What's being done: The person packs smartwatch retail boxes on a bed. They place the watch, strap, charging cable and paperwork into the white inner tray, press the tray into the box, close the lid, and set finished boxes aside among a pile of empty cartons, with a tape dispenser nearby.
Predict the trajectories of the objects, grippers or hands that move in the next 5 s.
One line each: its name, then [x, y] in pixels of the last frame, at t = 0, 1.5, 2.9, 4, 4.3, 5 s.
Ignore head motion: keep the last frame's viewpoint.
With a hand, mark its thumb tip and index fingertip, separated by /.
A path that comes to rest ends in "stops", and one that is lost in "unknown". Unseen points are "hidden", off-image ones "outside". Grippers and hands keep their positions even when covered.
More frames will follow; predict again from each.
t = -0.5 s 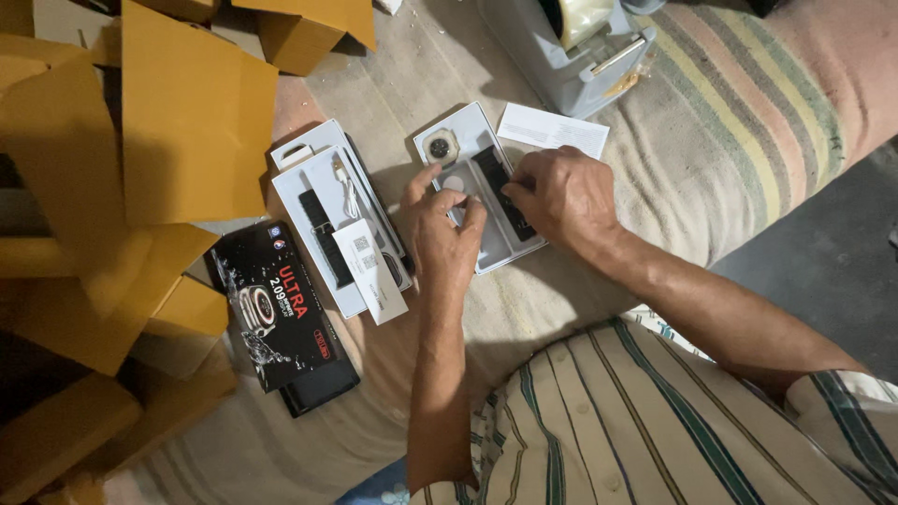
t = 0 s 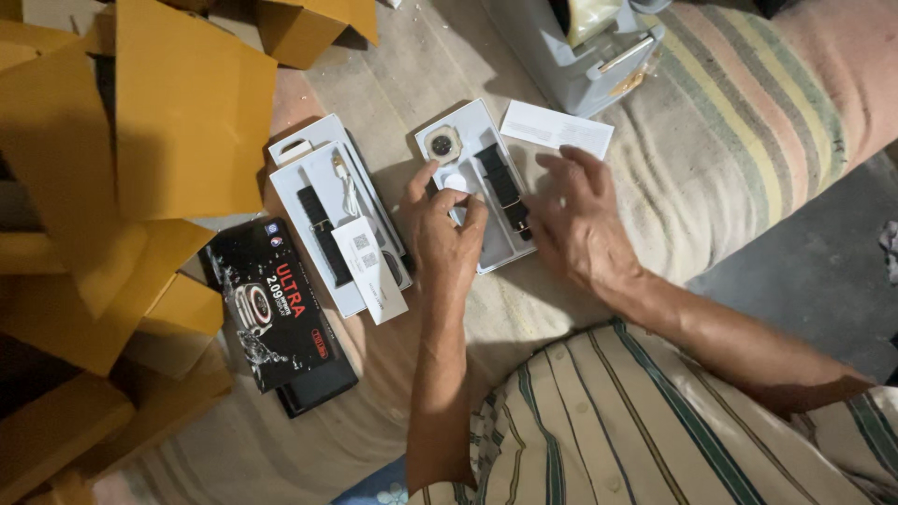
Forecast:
black ribbed watch strap: [504, 189] [503, 171] stops
left hand: [477, 200]/[474, 201] [488, 191]/[480, 195] [508, 183]/[492, 196] [485, 231]/[496, 204] [496, 240]/[505, 202] [509, 227]/[512, 188]
right hand: [536, 220]/[529, 198] [526, 212]/[523, 179] [531, 222]/[520, 178] [532, 222]/[519, 183] stops

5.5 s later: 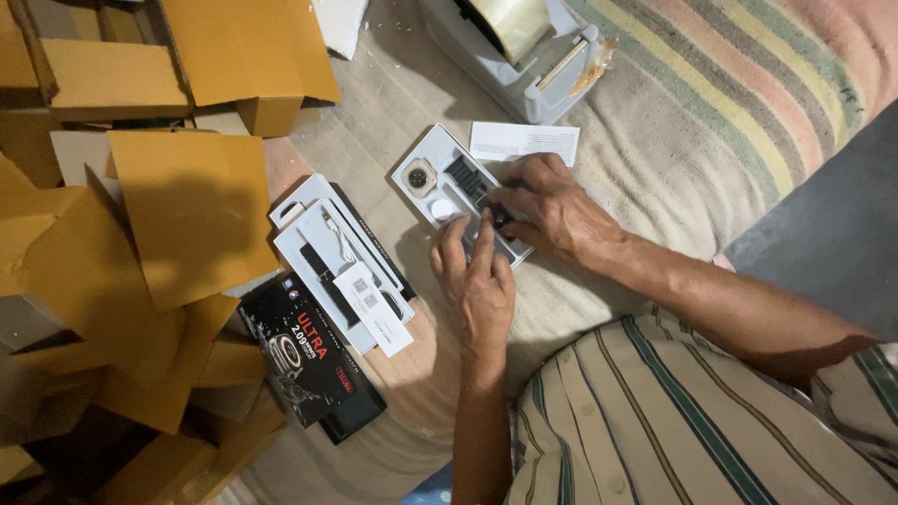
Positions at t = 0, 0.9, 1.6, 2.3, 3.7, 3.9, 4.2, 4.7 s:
black ribbed watch strap: [480, 194] [478, 192] [478, 192] [477, 192] [460, 185] stops
left hand: [490, 249]/[488, 212] [498, 238]/[496, 207] [500, 240]/[498, 208] [501, 263]/[487, 220] [508, 292]/[470, 258] [504, 289]/[464, 256] [494, 289]/[455, 258] [493, 285]/[459, 256]
right hand: [513, 235]/[495, 192] [518, 219]/[520, 182] [521, 218]/[516, 185] [508, 265]/[491, 208] [480, 292]/[451, 176] [484, 289]/[457, 177] [485, 297]/[461, 181] [505, 308]/[484, 210]

